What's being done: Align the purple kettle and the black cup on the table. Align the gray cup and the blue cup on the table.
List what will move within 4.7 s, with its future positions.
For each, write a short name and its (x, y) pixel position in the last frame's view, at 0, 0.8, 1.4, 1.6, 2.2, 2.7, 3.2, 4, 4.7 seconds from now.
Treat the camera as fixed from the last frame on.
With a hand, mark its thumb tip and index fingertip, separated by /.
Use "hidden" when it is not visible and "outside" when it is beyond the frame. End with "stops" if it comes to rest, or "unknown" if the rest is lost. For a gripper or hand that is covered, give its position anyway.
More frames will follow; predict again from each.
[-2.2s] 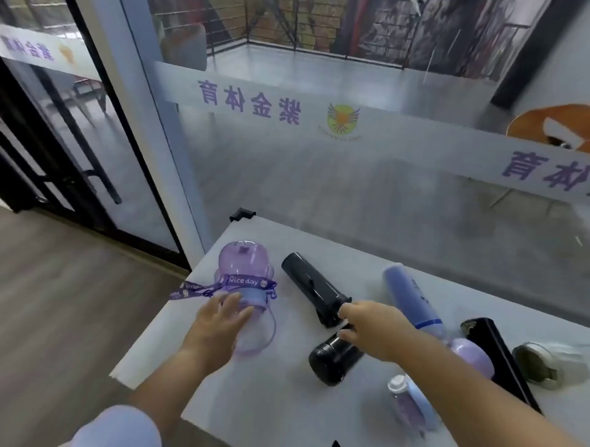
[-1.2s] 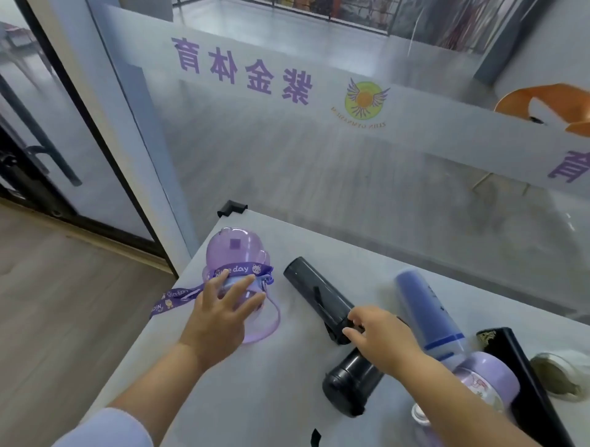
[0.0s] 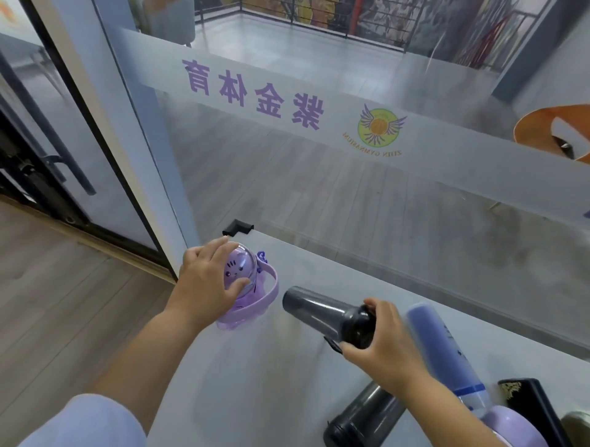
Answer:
purple kettle with strap: (244, 286) (243, 282) (230, 284) stops
black cup with wrist strap: (329, 317) (314, 286) (321, 282) stops
gray cup with black lid: (371, 415) (371, 415) (371, 415) (371, 415) (382, 403) (352, 362) (363, 364) (363, 366) (354, 367)
periwinkle blue cup with striped lid: (447, 358) (447, 358) (447, 358) (447, 358) (447, 358) (454, 358) (451, 350) (428, 328) (434, 329)
left hand: (248, 280)/(238, 242) (249, 280)/(236, 247) (305, 350)/(299, 336) (346, 408)/(337, 381) outside/(364, 405) (363, 398)/(357, 334) (393, 408)/(385, 339) (406, 399)/(378, 333) outside/(456, 421)
right hand: (341, 343)/(359, 300) (302, 282)/(312, 241) (380, 319)/(385, 294) (414, 385)/(416, 367) (470, 420)/(472, 411) (442, 394)/(477, 376) (448, 391)/(484, 362) (424, 324)/(435, 281) (493, 376)/(501, 351)

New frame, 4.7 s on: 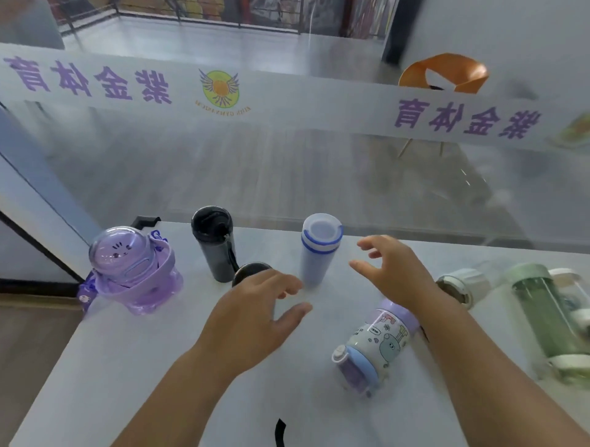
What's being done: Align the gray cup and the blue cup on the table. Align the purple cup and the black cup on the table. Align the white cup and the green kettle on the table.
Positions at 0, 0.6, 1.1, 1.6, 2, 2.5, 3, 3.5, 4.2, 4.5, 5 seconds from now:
purple and white cartoon cup: (378, 344) (374, 341) (367, 341) (357, 321) (362, 322) (360, 323) (365, 322) (357, 329) stops
black thermos with gold print: (437, 317) (437, 317) (428, 316) (432, 311) (443, 281) (407, 255) (415, 257) stops
white cup with clear base: (470, 287) (470, 287) (470, 287) (470, 287) (470, 287) (470, 287) (470, 287) (470, 287) (470, 287) (464, 287) (474, 299)
left hand: (307, 304)/(302, 288) (382, 374)/(358, 323) (387, 393)/(358, 350) (398, 342)/(374, 286) (417, 343)/(393, 291) (415, 343)/(389, 288) (422, 324)/(393, 278) (497, 346)/(476, 318) (493, 324)/(466, 279) (484, 311)/(459, 274) (506, 326)/(499, 291)
right hand: (348, 260)/(355, 241) (460, 363)/(476, 338) (452, 369)/(468, 352) (465, 364)/(477, 344) (473, 300)/(482, 277) (419, 244)/(422, 207) (429, 240)/(430, 204) (514, 328)/(512, 313) (570, 370)/outside (565, 371)/(589, 361) (588, 364)/outside

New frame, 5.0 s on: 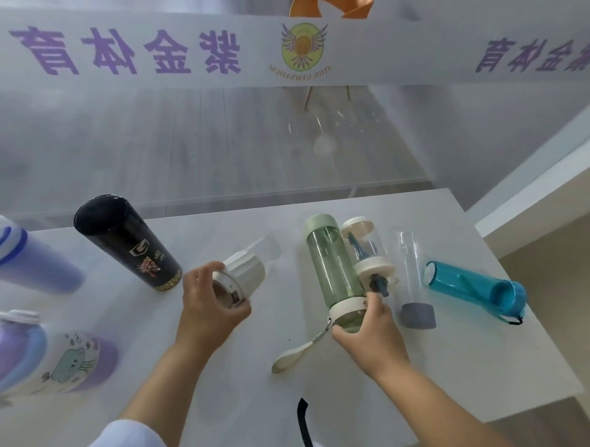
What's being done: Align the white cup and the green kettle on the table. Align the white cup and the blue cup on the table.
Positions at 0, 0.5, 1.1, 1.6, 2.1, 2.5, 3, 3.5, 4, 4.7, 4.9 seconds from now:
white cup with clear base: (242, 275) (214, 260) stops
green kettle bottle: (336, 271) (337, 235) (318, 236) (322, 236) stops
small white cup with figurine lid: (369, 253) (369, 253) (369, 253) (369, 253) (369, 253) (369, 253) (369, 253) (368, 247) (379, 244) (382, 236) (386, 237)
teal blue bottle: (476, 288) (476, 288) (476, 288) (476, 288) (476, 288) (476, 288) (476, 288) (465, 286) (479, 268) (475, 252) (475, 252)
left hand: (249, 304)/(229, 270) (225, 274)/(205, 231) (225, 272)/(205, 230) (217, 271)/(195, 245) (265, 348)/(256, 324) (330, 355)/(318, 332) (407, 285)/(371, 250) (403, 266)/(367, 243) (406, 257)/(377, 226) (414, 242)/(385, 206) (415, 240)/(392, 209)
right hand: (332, 325)/(362, 296) (343, 253)/(365, 214) (316, 223)/(325, 167) (319, 218)/(330, 168) (395, 317)/(400, 297) (455, 348)/(460, 328) (490, 303)/(496, 273) (500, 304)/(497, 273) (511, 284)/(521, 253) (498, 252)/(491, 209) (498, 257)/(495, 207)

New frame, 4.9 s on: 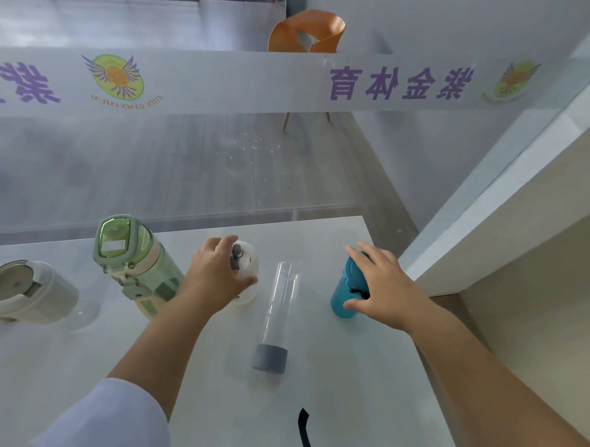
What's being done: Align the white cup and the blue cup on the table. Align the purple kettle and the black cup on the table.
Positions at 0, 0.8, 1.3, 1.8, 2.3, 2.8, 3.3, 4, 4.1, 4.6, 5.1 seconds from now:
clear bottle with gray cap: (277, 318) (284, 314) (264, 315) (278, 303) (280, 307) (280, 307) (280, 307) hidden hidden hidden hidden
left hand: (255, 276)/(238, 241) (281, 361)/(260, 328) (282, 330)/(255, 285) (295, 320)/(273, 276) (294, 336)/(273, 287) (214, 411)/(200, 380) outside outside outside outside outside
right hand: (342, 298)/(346, 241) (366, 360)/(366, 339) (359, 373)/(360, 347) (356, 364)/(358, 340) (352, 365)/(353, 340) (303, 386)/(307, 355) (152, 442)/(169, 390) outside outside outside outside

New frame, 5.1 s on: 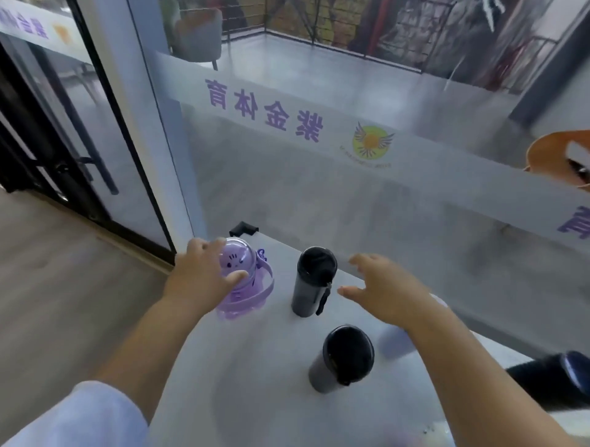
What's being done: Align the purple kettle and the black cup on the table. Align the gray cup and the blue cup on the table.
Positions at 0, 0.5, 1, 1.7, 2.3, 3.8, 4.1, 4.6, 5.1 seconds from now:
purple kettle with strap: (242, 278) (242, 267) (262, 246) (275, 232) (267, 231) stops
black cup with wrist strap: (313, 281) (305, 277) (316, 263) (317, 245) stops
gray cup with black lid: (341, 359) (341, 359) (341, 359) (341, 359) (341, 359) (362, 291) (366, 274) (367, 270) (362, 268)
periwinkle blue cup with striped lid: (401, 339) (401, 339) (401, 339) (401, 339) (401, 339) (415, 318) (414, 300) (414, 293) (418, 291)
left hand: (246, 273)/(226, 244) (246, 261)/(241, 225) (260, 241)/(267, 206) (272, 225)/(277, 194) (289, 228)/(286, 221) (381, 295)/(378, 256) (382, 273)/(384, 236) (386, 269)/(387, 234) (395, 299)/(391, 288)
right hand: (338, 287)/(348, 259) (300, 268)/(315, 236) (313, 253)/(329, 225) (313, 237)/(328, 208) (353, 238)/(365, 225) (422, 320)/(424, 285) (422, 300)/(425, 269) (422, 292)/(427, 261) (481, 330)/(487, 312)

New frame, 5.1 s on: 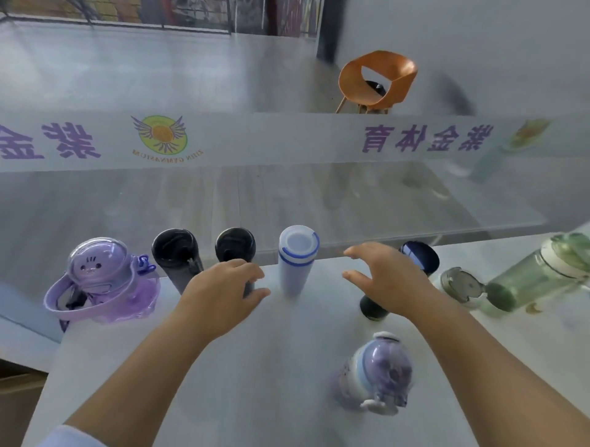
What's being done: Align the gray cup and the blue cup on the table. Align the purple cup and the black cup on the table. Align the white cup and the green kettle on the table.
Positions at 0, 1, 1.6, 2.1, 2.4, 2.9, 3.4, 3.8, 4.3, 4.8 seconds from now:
purple and white cartoon cup: (378, 373) (340, 355) (343, 328) (344, 277) (344, 261) (350, 253) (358, 252) stops
black thermos with gold print: (402, 278) (402, 278) (398, 281) (400, 264) (401, 249) (406, 244) (412, 239) stops
white cup with clear base: (458, 287) (458, 287) (458, 287) (458, 287) (458, 287) (458, 287) (458, 287) (458, 287) (471, 289) (473, 267)
green kettle bottle: (539, 274) (539, 274) (539, 274) (539, 274) (539, 274) (539, 274) (539, 274) (539, 274) (562, 276) (550, 260)
left hand: (268, 285)/(261, 275) (440, 380)/(395, 327) (396, 329)/(384, 280) (383, 266)/(366, 236) (380, 246)/(362, 218) (379, 239)/(360, 210) (397, 237)/(379, 222) (497, 288)/(467, 255) (485, 294)/(468, 266) (488, 268)/(467, 244)
right hand: (344, 268)/(344, 248) (447, 291)/(438, 266) (417, 273)/(407, 237) (416, 254)/(409, 220) (416, 240)/(408, 209) (420, 233)/(411, 203) (451, 227)/(442, 207) (538, 252)/(535, 239) (566, 266)/(553, 225) (552, 243)/(539, 208)

